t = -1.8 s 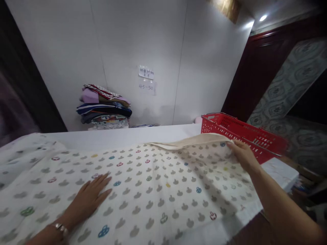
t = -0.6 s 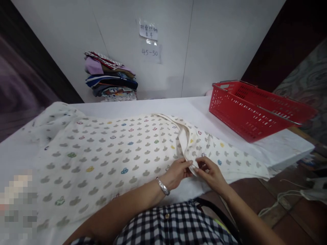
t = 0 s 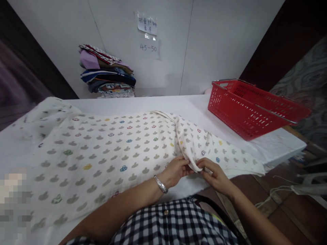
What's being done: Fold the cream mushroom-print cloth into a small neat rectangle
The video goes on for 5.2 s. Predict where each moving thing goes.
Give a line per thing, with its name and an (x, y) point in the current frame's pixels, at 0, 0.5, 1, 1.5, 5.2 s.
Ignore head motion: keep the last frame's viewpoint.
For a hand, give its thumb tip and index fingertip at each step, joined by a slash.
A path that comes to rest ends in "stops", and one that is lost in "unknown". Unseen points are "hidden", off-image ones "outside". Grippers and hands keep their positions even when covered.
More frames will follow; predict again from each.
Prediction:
cream mushroom-print cloth: (134, 148) (133, 147) (133, 147) (134, 147) (157, 136)
left hand: (192, 160)/(193, 159) (187, 154)/(193, 158) (187, 156)/(191, 160) (188, 160)/(189, 161) (154, 109)/(153, 111)
right hand: (204, 171)/(200, 170) (203, 165)/(198, 161) (200, 161)/(199, 163) (205, 160)/(200, 157) (211, 102)/(213, 100)

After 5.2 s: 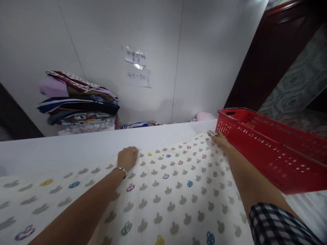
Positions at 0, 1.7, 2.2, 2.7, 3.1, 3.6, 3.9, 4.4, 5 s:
cream mushroom-print cloth: (138, 201) outside outside outside outside outside outside outside outside

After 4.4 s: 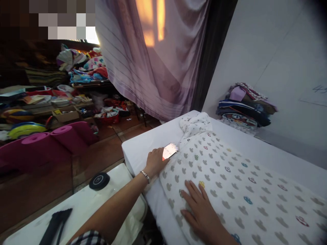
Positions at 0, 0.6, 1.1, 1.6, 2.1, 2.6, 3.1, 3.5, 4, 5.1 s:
cream mushroom-print cloth: (261, 201) (263, 199) (240, 191) (231, 185) (234, 186) (234, 186) (234, 185) (234, 184) (237, 184) (237, 193)
smartphone with lit screen: (169, 152) (156, 145) stops
left hand: (168, 159)/(165, 150) (179, 147)/(177, 140) (192, 141)/(191, 141) (193, 142)/(192, 140) (191, 141)/(189, 142) (191, 140)/(190, 141) (191, 141)/(190, 141) (191, 140)/(191, 140) (190, 140)/(192, 139) (189, 141)/(190, 142)
right hand: (184, 212)/(180, 193) (184, 214)/(180, 194) (212, 140)/(209, 138) (202, 136)/(201, 134) (204, 135)/(203, 129) (212, 133)/(210, 131) (211, 132)/(211, 134) (212, 132)/(212, 133) (213, 130)/(214, 130) (209, 133)/(209, 130)

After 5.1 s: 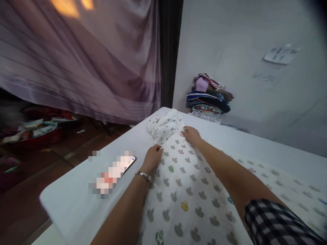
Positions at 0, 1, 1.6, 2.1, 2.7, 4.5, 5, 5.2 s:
cream mushroom-print cloth: (222, 197) (229, 194) (246, 214) (271, 242) outside (261, 223) (272, 227) (270, 227)
left hand: (161, 150)/(163, 151) (161, 149)/(162, 150) (161, 149)/(162, 150) (163, 148)/(161, 150) (143, 186)/(137, 190) unknown
right hand: (182, 133)/(183, 130) (205, 154)/(204, 146) (228, 168)/(229, 157) (236, 202)/(231, 179) outside (265, 175)/(265, 166) (258, 183)/(256, 170) (248, 195)/(244, 178)

